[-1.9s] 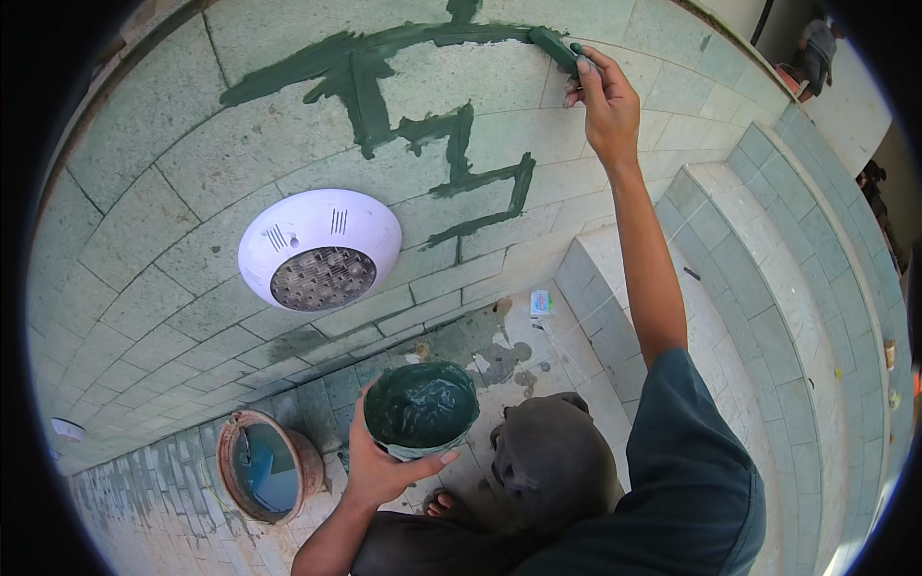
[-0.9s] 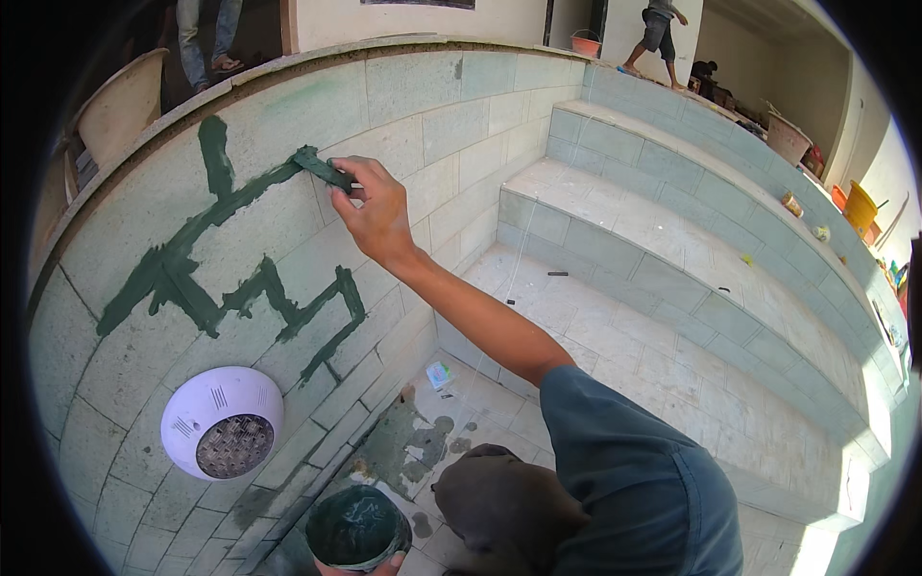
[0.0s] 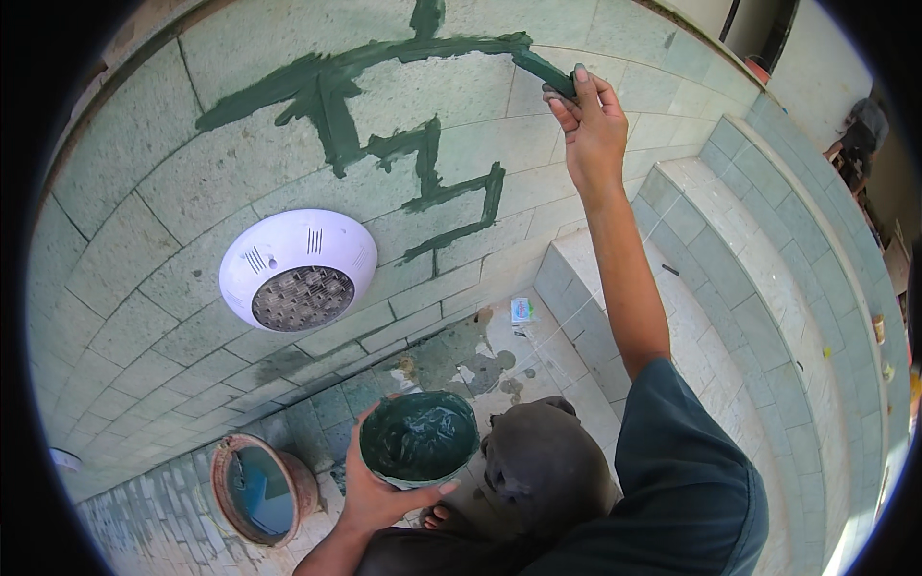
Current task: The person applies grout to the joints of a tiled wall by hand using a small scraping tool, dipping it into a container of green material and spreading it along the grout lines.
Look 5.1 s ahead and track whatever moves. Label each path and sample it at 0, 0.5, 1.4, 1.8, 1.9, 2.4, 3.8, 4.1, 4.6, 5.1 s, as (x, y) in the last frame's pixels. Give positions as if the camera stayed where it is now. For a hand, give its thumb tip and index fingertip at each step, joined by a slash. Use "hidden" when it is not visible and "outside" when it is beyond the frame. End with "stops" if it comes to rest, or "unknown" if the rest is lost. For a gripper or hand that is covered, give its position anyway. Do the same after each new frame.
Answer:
small green grout scraper: (547, 73) (533, 57) (506, 118) (537, 108) (556, 114) (537, 70) (522, 110) (543, 90) (538, 76) (513, 123)
cup of green grout: (419, 439) (418, 439) (390, 443) (403, 446) (410, 448) (422, 447) (435, 444) (436, 450) (415, 444) (407, 441)
left hand: (448, 493)/(396, 403) (447, 492)/(396, 402) (412, 479)/(379, 416) (432, 490)/(396, 422) (442, 498)/(398, 421) (453, 498)/(406, 409) (467, 487)/(427, 414) (469, 498)/(425, 426) (448, 483)/(407, 417) (433, 477)/(405, 429)
right hand: (580, 72)/(575, 78) (557, 58)/(563, 73) (526, 114)/(533, 128) (558, 124)/(560, 124) (573, 122)/(568, 120) (543, 96)/(551, 76) (520, 122)/(523, 102) (535, 119)/(540, 100) (538, 104)/(554, 77) (518, 144)/(523, 124)

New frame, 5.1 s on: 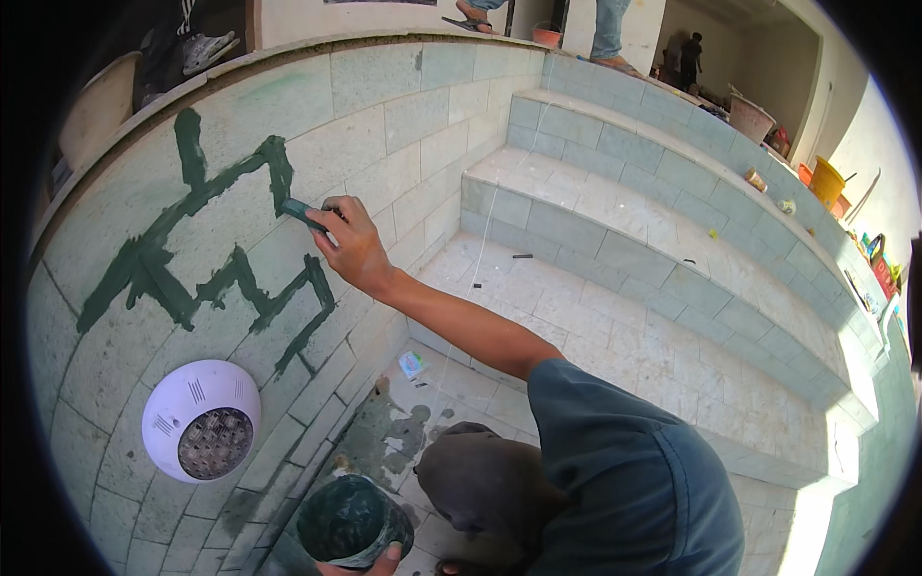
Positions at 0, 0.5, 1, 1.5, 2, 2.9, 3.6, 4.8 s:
small green grout scraper: (304, 215) (300, 230) (308, 192) (303, 198) (303, 182) (311, 223) (311, 200) (316, 220)
left hand: (392, 542)/(348, 513) (393, 540)/(340, 508) (409, 532)/(349, 494) (408, 539)/(346, 502) (399, 541)/(353, 508) (411, 536)/(349, 499) unknown
right hand: (316, 230)/(310, 212) (314, 247)/(307, 227) (315, 214)/(309, 191) (309, 217)/(304, 196) (302, 199)/(305, 178) (315, 233)/(309, 217) (322, 217)/(317, 200) (328, 234)/(311, 220)

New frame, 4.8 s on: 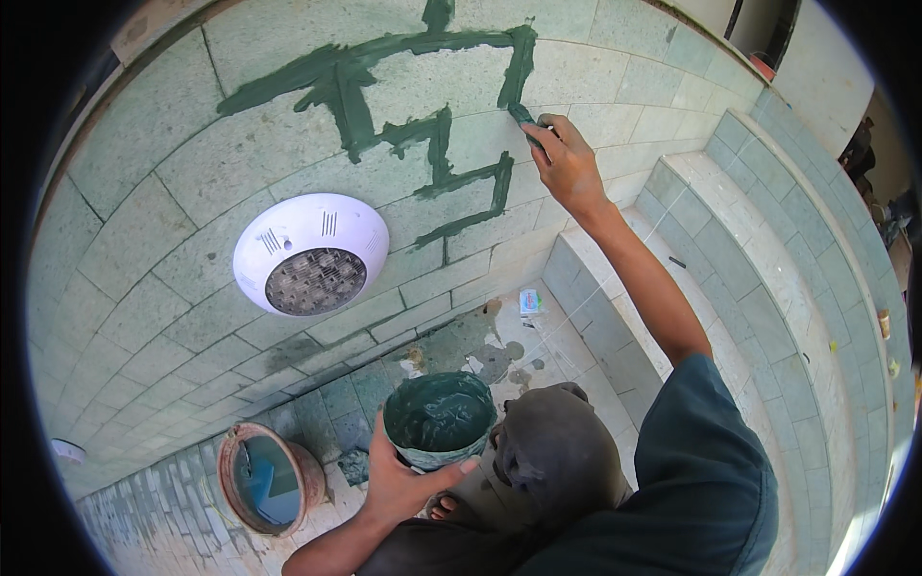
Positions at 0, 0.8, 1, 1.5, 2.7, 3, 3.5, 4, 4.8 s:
small green grout scraper: (529, 125) (547, 92) (531, 101) (526, 103) (439, 376) (439, 382) (430, 331) (514, 160) (483, 142)
cup of green grout: (439, 419) (437, 425) (437, 420) (436, 420) (424, 395) (423, 397) (418, 391) (410, 408) (431, 424)
left hand: (472, 466)/(430, 400) (473, 471)/(428, 405) (470, 466)/(426, 399) (469, 467)/(426, 398) (454, 431)/(390, 368) (449, 434)/(390, 369) (444, 422)/(380, 369) (437, 446)/(379, 375) (449, 462)/(410, 386)
right hand: (533, 144)/(525, 123) (549, 120)/(545, 96) (530, 125)/(521, 105) (529, 131)/(522, 109) (455, 390)/(425, 369) (446, 403)/(421, 383) (457, 329)/(450, 305) (528, 187)/(527, 168) (489, 165)/(495, 145)

